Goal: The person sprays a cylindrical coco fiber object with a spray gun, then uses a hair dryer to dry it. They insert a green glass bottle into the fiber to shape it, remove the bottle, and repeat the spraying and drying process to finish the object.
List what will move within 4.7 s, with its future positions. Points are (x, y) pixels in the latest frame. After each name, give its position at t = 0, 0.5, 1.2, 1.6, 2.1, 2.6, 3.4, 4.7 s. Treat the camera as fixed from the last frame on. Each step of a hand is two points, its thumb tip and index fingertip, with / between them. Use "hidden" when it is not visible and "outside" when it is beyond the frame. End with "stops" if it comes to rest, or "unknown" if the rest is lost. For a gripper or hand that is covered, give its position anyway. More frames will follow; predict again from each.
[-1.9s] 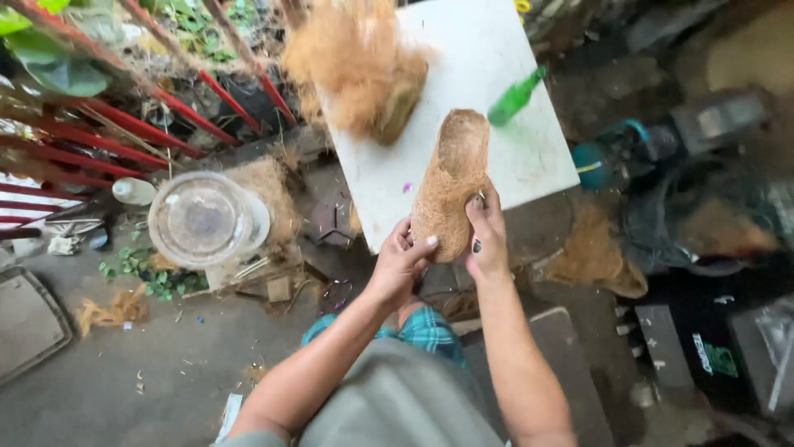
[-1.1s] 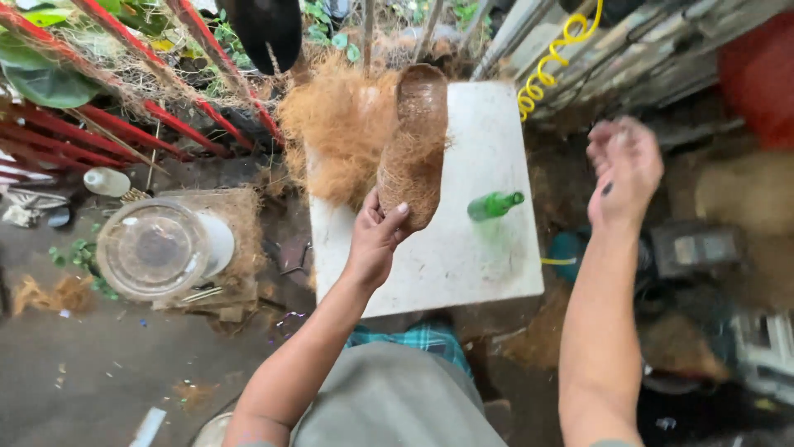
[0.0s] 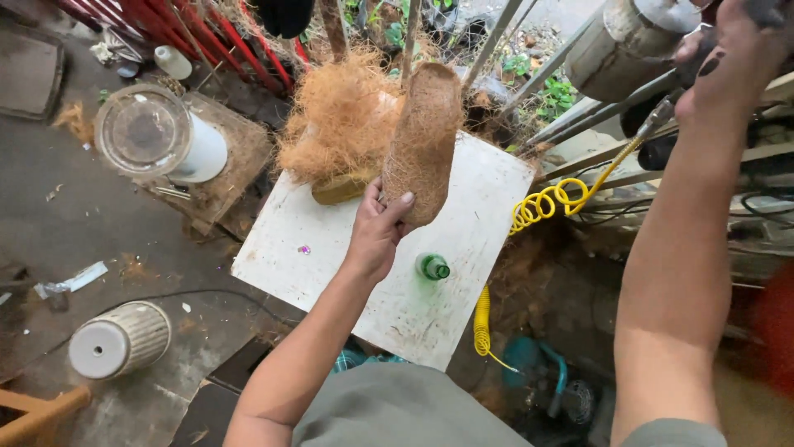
brown coco fiber shoe: (422, 145) (432, 116) (503, 104) (502, 110) (499, 112) (502, 125) (501, 122) (493, 135)
metal spray gun with yellow hose: (645, 40) (691, 125) (559, 237) (559, 225) stops
left hand: (412, 193)/(398, 172) (419, 169)/(395, 144) (479, 156)/(448, 117) (474, 159)/(446, 119) (465, 158)/(440, 123) (469, 163)/(460, 137) (467, 167)/(450, 131) (449, 157)/(449, 139)
right hand: outside/(721, 14) (742, 123)/(736, 134) (566, 243)/(565, 240) (562, 233)/(564, 225) (565, 230)/(568, 222) (570, 228)/(568, 235) (573, 225)/(569, 239) (573, 219)/(567, 225)

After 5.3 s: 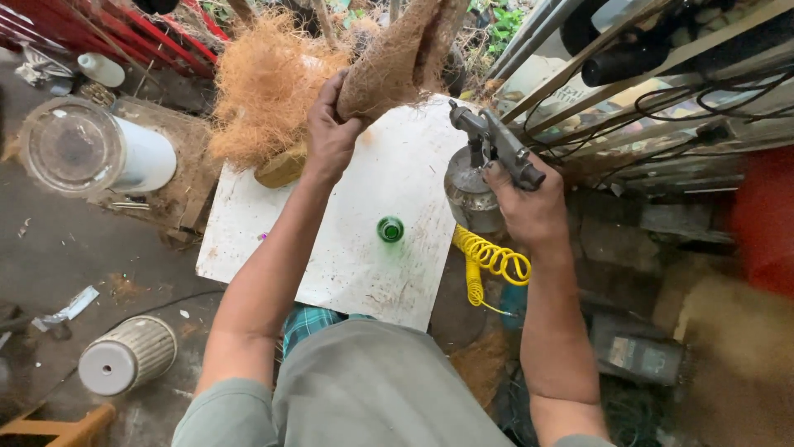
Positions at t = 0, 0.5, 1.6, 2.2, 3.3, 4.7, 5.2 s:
brown coco fiber shoe: (399, 56) (398, 59) (384, 68) (386, 77) (320, 91) (359, 153) (394, 165)
metal spray gun with yellow hose: (485, 165) (492, 164) (471, 153) (488, 122) (565, 58) outside outside
black hair dryer: (620, 60) (620, 60) (620, 60) (620, 60) (620, 60) (620, 60) (631, 45)
left hand: (365, 119)/(352, 68) (366, 121)/(351, 72) (384, 132)/(347, 83) (364, 147)/(344, 96) (317, 154)/(305, 127) (334, 223)/(335, 188) (392, 241)/(376, 208)
right hand: (489, 165)/(490, 173) (490, 161)/(496, 165) (468, 151)/(474, 162) (495, 105)/(495, 116) (603, 59)/(620, 28) (648, 3)/outside (678, 22)/(654, 18)

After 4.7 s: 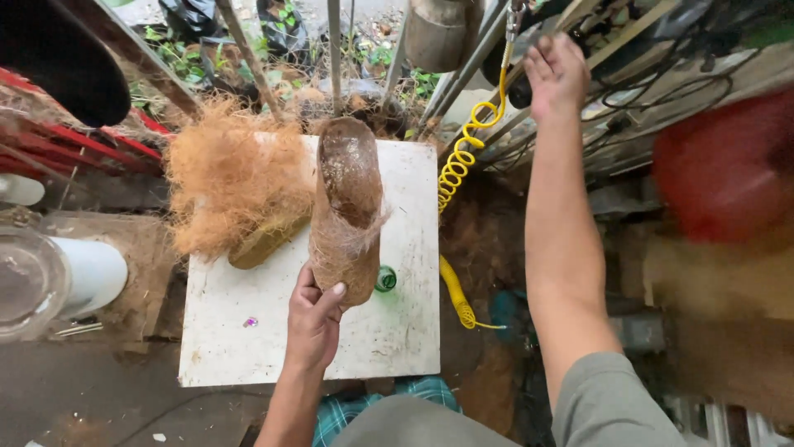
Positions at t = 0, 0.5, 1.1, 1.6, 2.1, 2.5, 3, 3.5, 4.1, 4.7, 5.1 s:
brown coco fiber shoe: (347, 211) (383, 214) (362, 228) (293, 227) (267, 242) (278, 246) (314, 234) (306, 229) (329, 201) (346, 240) (356, 243)
black hair dryer: (522, 91) (544, 68) (659, 67) (676, 61) (665, 63) (668, 61) (780, 19) (654, 75) (579, 142) (483, 284) (477, 295)
left hand: (341, 285)/(329, 251) (403, 287)/(374, 259) (394, 298)/(360, 274) (341, 301)/(307, 280) (323, 316)/(291, 297) (328, 316)/(295, 297) (347, 311)/(318, 289) (348, 294)/(317, 276) (349, 272)/(311, 249) (335, 290)/(323, 265) (345, 295)/(331, 269)
right hand: (555, 35)/(554, 29) (573, 43)/(552, 43) (665, 35)/(637, 40) (676, 24)/(655, 26) (671, 13)/(653, 15) (667, 5)/(647, 13) outside (600, 116)/(623, 100) (569, 204)/(579, 193) (495, 319)/(482, 299) (492, 321)/(478, 306)

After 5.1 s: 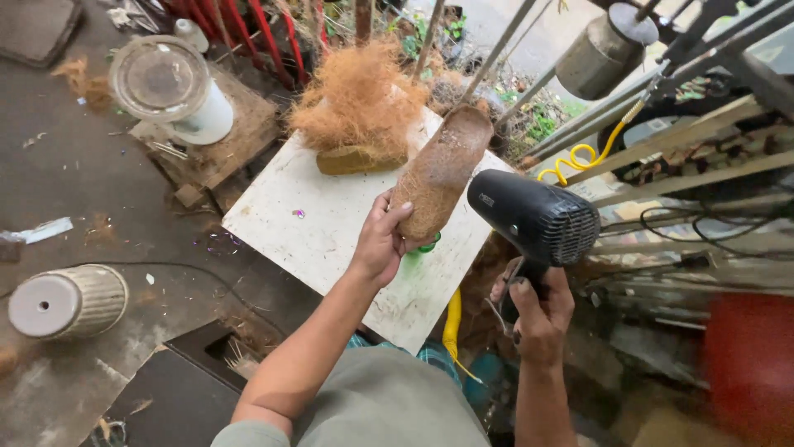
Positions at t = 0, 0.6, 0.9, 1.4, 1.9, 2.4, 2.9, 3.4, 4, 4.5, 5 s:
brown coco fiber shoe: (439, 174) (417, 170) (415, 156) (408, 149) (411, 145) (416, 154) (423, 170) (434, 174) (426, 178) (417, 180) (410, 172)
black hair dryer: (535, 220) (523, 211) (506, 213) (491, 215) (497, 213) (546, 206) (559, 205) (603, 200) (556, 213) (560, 211) (540, 224)
left hand: (408, 203)/(405, 186) (392, 209)/(385, 181) (399, 208)/(385, 176) (401, 210)/(378, 171) (406, 217)/(378, 171) (368, 227)/(363, 183) (366, 233)/(365, 184) (373, 237)/(376, 189) (360, 221)/(364, 184) (344, 206)/(349, 175) (344, 194)/(348, 169)
right hand: (520, 275)/(515, 256) (507, 268)/(496, 255) (493, 273)/(486, 250) (484, 276)/(491, 235) (492, 272)/(494, 232) (547, 278)/(536, 246) (557, 279)/(546, 245) (569, 274)/(576, 248) (550, 284)/(547, 257) (560, 286)/(551, 249) (544, 294)/(535, 260)

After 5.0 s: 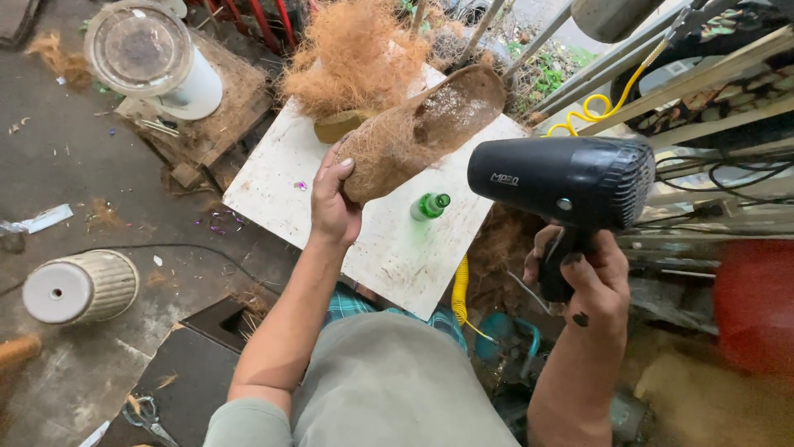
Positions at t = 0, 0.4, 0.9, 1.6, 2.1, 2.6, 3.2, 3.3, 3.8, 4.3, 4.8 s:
brown coco fiber shoe: (417, 135) (421, 141) (430, 138) (434, 139) (436, 139) (441, 140) (437, 131) (437, 128) (434, 121) (427, 109) (427, 102)
black hair dryer: (562, 181) (553, 173) (541, 177) (565, 165) (566, 165) (564, 175) (561, 176) (568, 174) (550, 182) (534, 177) (525, 174)
left hand: (349, 163)/(350, 136) (372, 163)/(372, 154) (383, 170)/(382, 142) (382, 171)/(383, 141) (377, 165)/(385, 138) (375, 166)/(395, 144) (401, 181)/(398, 142) (403, 184)/(398, 143) (419, 189)/(400, 139) (428, 191)/(393, 135) (433, 192)/(388, 131)
right hand: (567, 255)/(556, 220) (544, 245)/(539, 214) (536, 242)/(529, 223) (555, 236)/(547, 210) (557, 230)/(539, 216) (556, 238)/(539, 221) (553, 243)/(538, 225) (557, 242)/(545, 221) (545, 246)/(531, 222) (534, 238)/(521, 213) (529, 236)/(521, 199)

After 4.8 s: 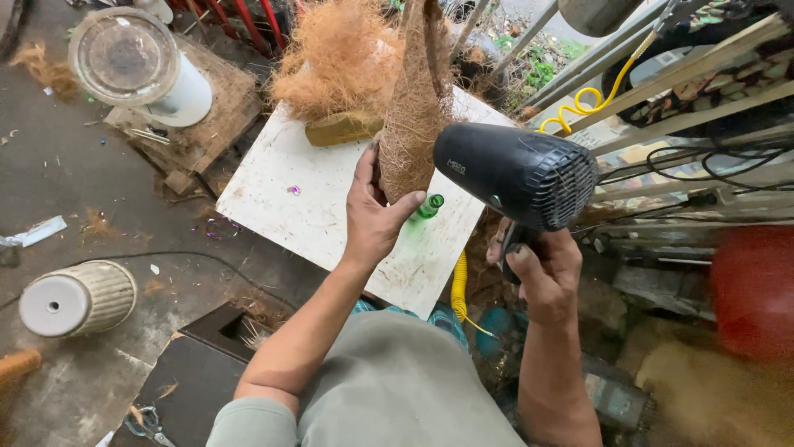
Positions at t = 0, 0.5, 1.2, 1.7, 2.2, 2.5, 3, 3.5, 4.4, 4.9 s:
brown coco fiber shoe: (416, 106) (412, 107) (425, 131) (435, 145) (451, 147) (461, 145) (514, 146) (562, 156) (554, 147) (516, 181)
black hair dryer: (516, 176) (501, 184) (552, 167) (545, 173) (548, 178) (664, 158) (777, 147) (761, 129) (659, 99) (659, 99)
left hand: (425, 195)/(378, 135) (418, 190)/(372, 136) (383, 180)/(383, 146) (387, 175)/(401, 149) (409, 177)/(421, 146) (418, 178)/(426, 144) (485, 190)/(476, 148) (543, 199)/(516, 162) (521, 192)/(497, 162) (468, 210)/(457, 180)
right hand: (522, 238)/(514, 201) (510, 244)/(502, 209) (545, 239)/(539, 207) (540, 240)/(531, 221) (537, 242)/(533, 223) (619, 218)/(616, 194) (759, 144)/(748, 136) (759, 113)/(738, 110) (705, 107)/(684, 108) (540, 206)/(535, 128)

